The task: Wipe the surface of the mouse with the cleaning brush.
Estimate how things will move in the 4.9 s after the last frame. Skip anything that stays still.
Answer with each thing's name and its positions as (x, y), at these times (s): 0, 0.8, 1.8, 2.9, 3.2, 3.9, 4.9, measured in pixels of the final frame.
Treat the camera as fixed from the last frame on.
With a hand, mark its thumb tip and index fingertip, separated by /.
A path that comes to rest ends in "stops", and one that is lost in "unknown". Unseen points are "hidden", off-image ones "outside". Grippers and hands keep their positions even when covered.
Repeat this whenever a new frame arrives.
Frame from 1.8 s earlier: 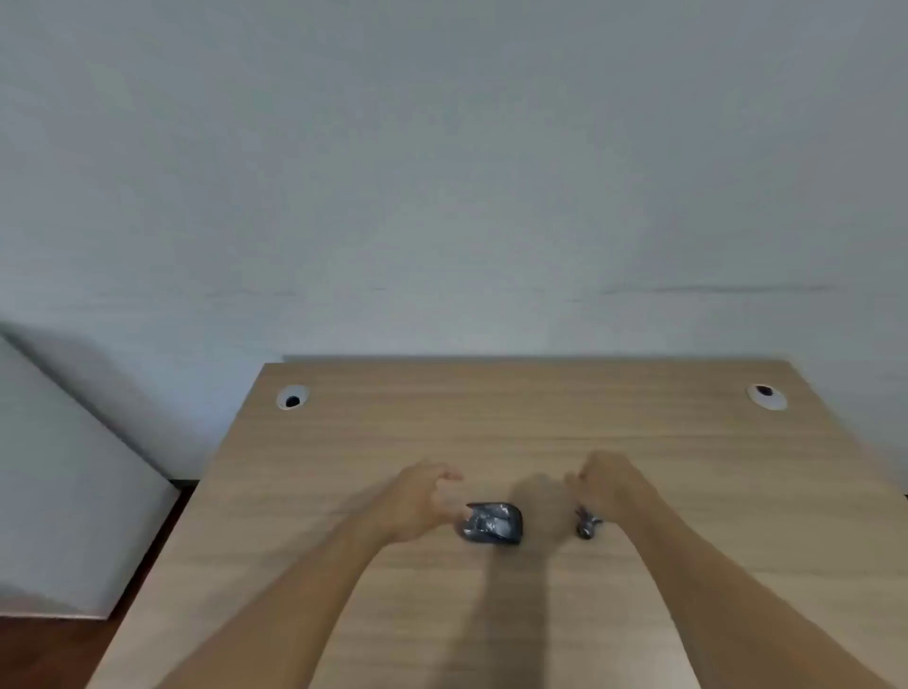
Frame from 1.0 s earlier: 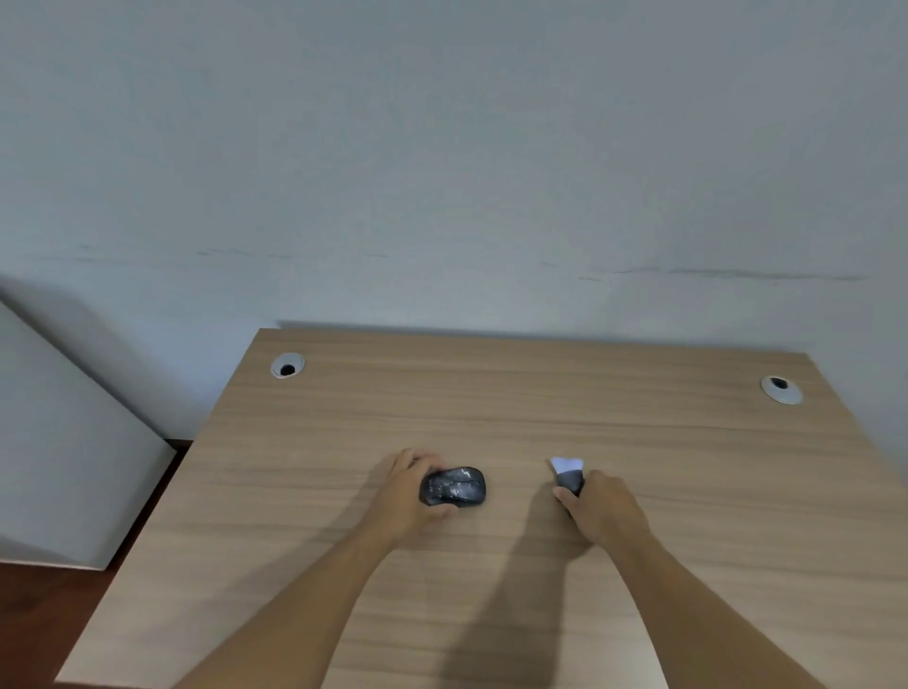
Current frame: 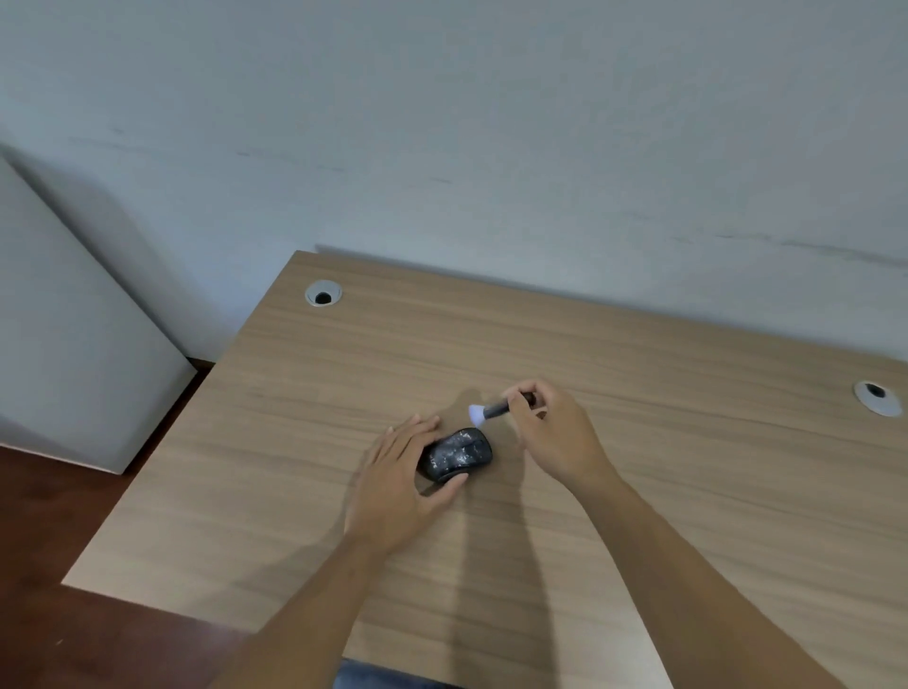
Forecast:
cleaning brush with white bristles: (498, 409) (501, 432) (500, 447) (489, 429) (502, 431) (501, 434) (466, 437)
right hand: (515, 398)/(505, 404) (514, 421)/(517, 429) (514, 434)/(520, 455) (510, 419)/(512, 436) (520, 424)/(525, 447) (510, 421)/(521, 443) (480, 426)/(488, 439)

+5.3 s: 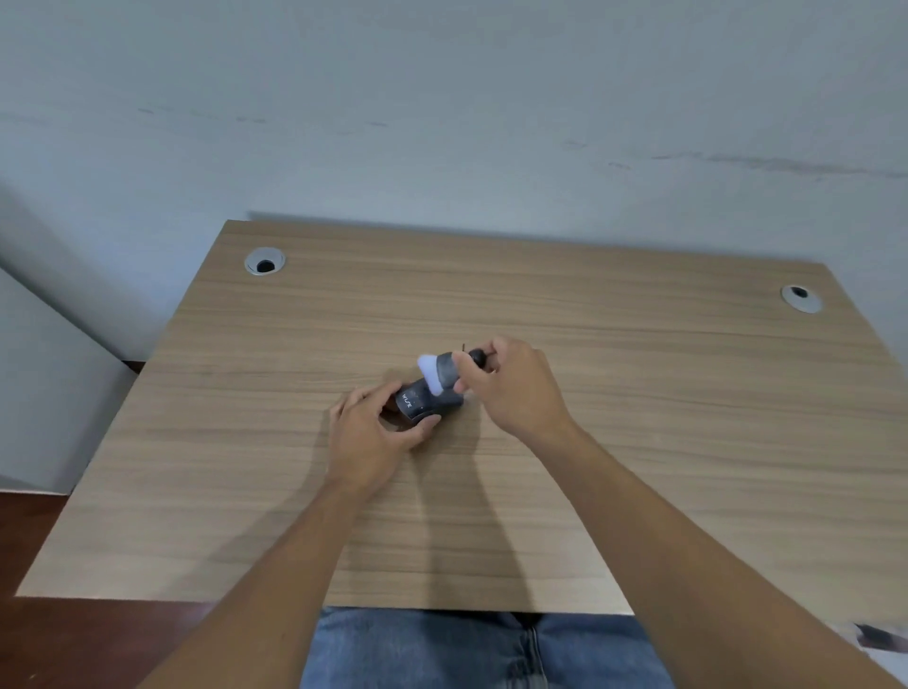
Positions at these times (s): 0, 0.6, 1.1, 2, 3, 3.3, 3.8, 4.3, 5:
cleaning brush with white bristles: (448, 369) (410, 391) (451, 375) (418, 397) (469, 377) (467, 367) (425, 375) (435, 361) (412, 387)
left hand: (437, 416)/(412, 388) (436, 421)/(414, 413) (438, 416)/(411, 391) (436, 429)/(411, 408) (440, 428)/(415, 387) (443, 422)/(418, 380) (429, 410)/(412, 387) (433, 412)/(413, 385) (430, 412)/(411, 392)
right hand: (462, 356)/(470, 368) (417, 382)/(432, 388) (463, 361)/(472, 379) (428, 379)/(443, 390) (478, 360)/(491, 370) (482, 353)/(489, 362) (433, 355)/(445, 368) (444, 345)/(455, 360) (416, 367)/(431, 379)

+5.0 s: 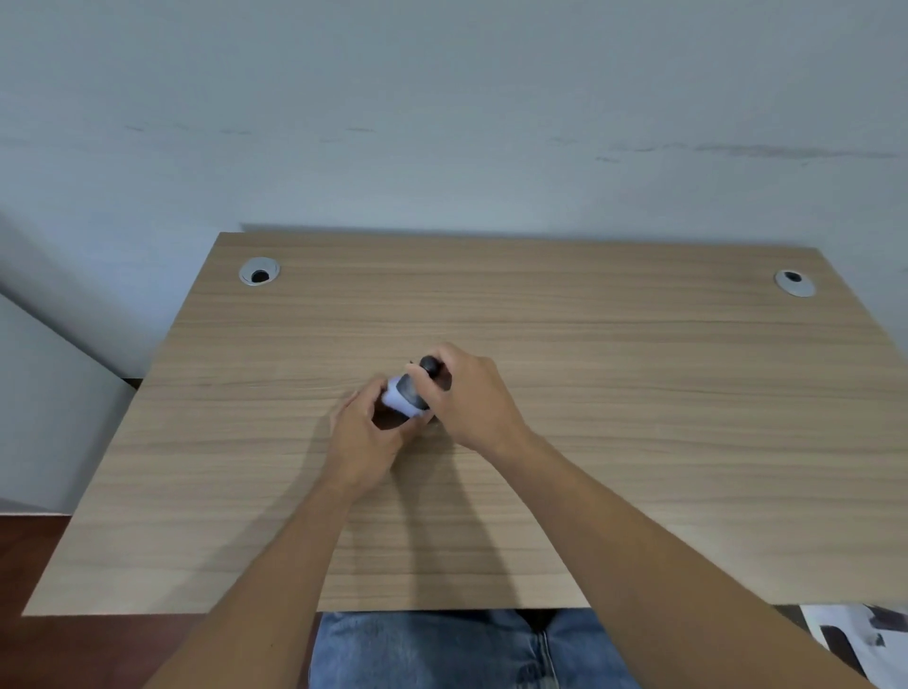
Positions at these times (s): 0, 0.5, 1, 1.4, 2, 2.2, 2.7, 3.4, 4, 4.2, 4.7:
black computer mouse: (413, 408) (412, 395) (422, 408) (423, 417) (422, 410) (434, 402) (433, 405) (422, 395) (432, 396) (424, 385) (427, 382)
cleaning brush with white bristles: (411, 388) (455, 373) (447, 380) (434, 396) (450, 387) (496, 375) (493, 393) (461, 386) (446, 368) (491, 367) (489, 376)
left hand: (431, 413)/(411, 394) (416, 398)/(416, 371) (417, 437)/(425, 387) (441, 430)/(426, 421) (442, 421)/(434, 413) (438, 410)/(431, 404) (424, 400)/(406, 435) (414, 388)/(412, 423) (425, 393)/(434, 401) (418, 392)/(421, 394) (420, 385)/(421, 385)
right hand: (415, 368)/(430, 380) (472, 355)/(486, 378) (457, 360)/(476, 383) (445, 381)/(466, 397) (456, 377)/(473, 390) (500, 364)/(517, 379) (502, 383)/(515, 396) (473, 374)/(487, 389) (461, 351)/(471, 366) (495, 349)/(511, 370) (497, 350)/(521, 379)

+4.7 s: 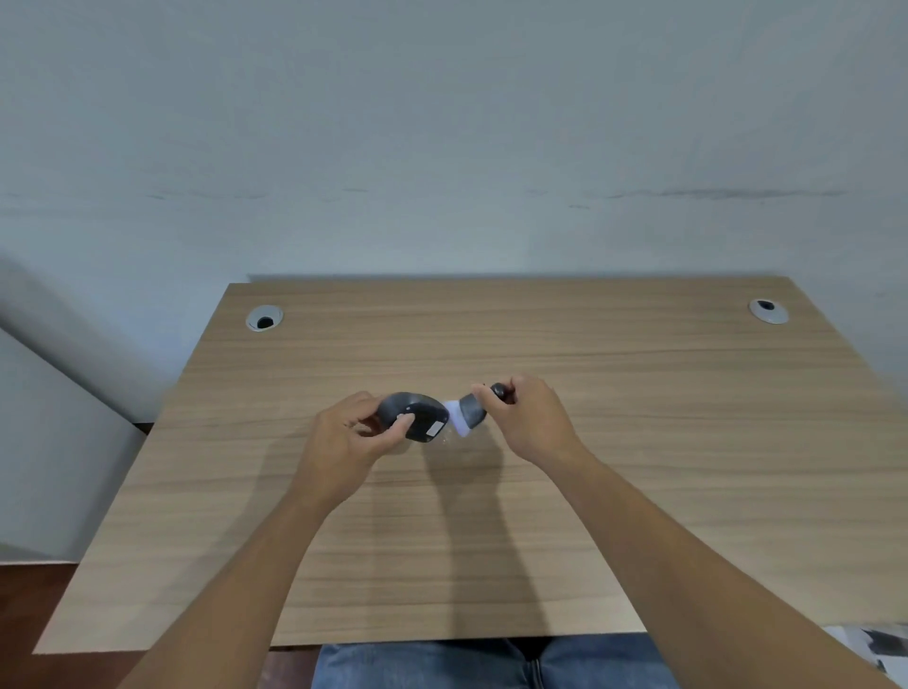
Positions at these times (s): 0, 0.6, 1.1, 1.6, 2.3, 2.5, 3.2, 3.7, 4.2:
black computer mouse: (414, 416) (406, 412) (409, 413) (416, 404) (417, 408) (421, 425) (436, 419) (436, 420) (419, 414)
cleaning brush with white bristles: (472, 409) (474, 414) (463, 398) (446, 414) (454, 390) (457, 391) (448, 390) (453, 394) (498, 399)
left hand: (408, 419)/(409, 419) (395, 409)/(402, 409) (404, 418)/(404, 417) (411, 413)/(420, 413) (404, 396)/(414, 397) (416, 417)/(414, 410) (437, 431)/(425, 394) (436, 440)/(423, 398) (428, 430)/(401, 409)
right hand: (479, 385)/(502, 411) (481, 391)/(493, 421) (468, 394)/(485, 404) (457, 406)/(471, 414) (470, 374)/(476, 395) (471, 371)/(481, 396) (458, 366)/(476, 393) (465, 373)/(481, 399) (513, 409)/(512, 423)

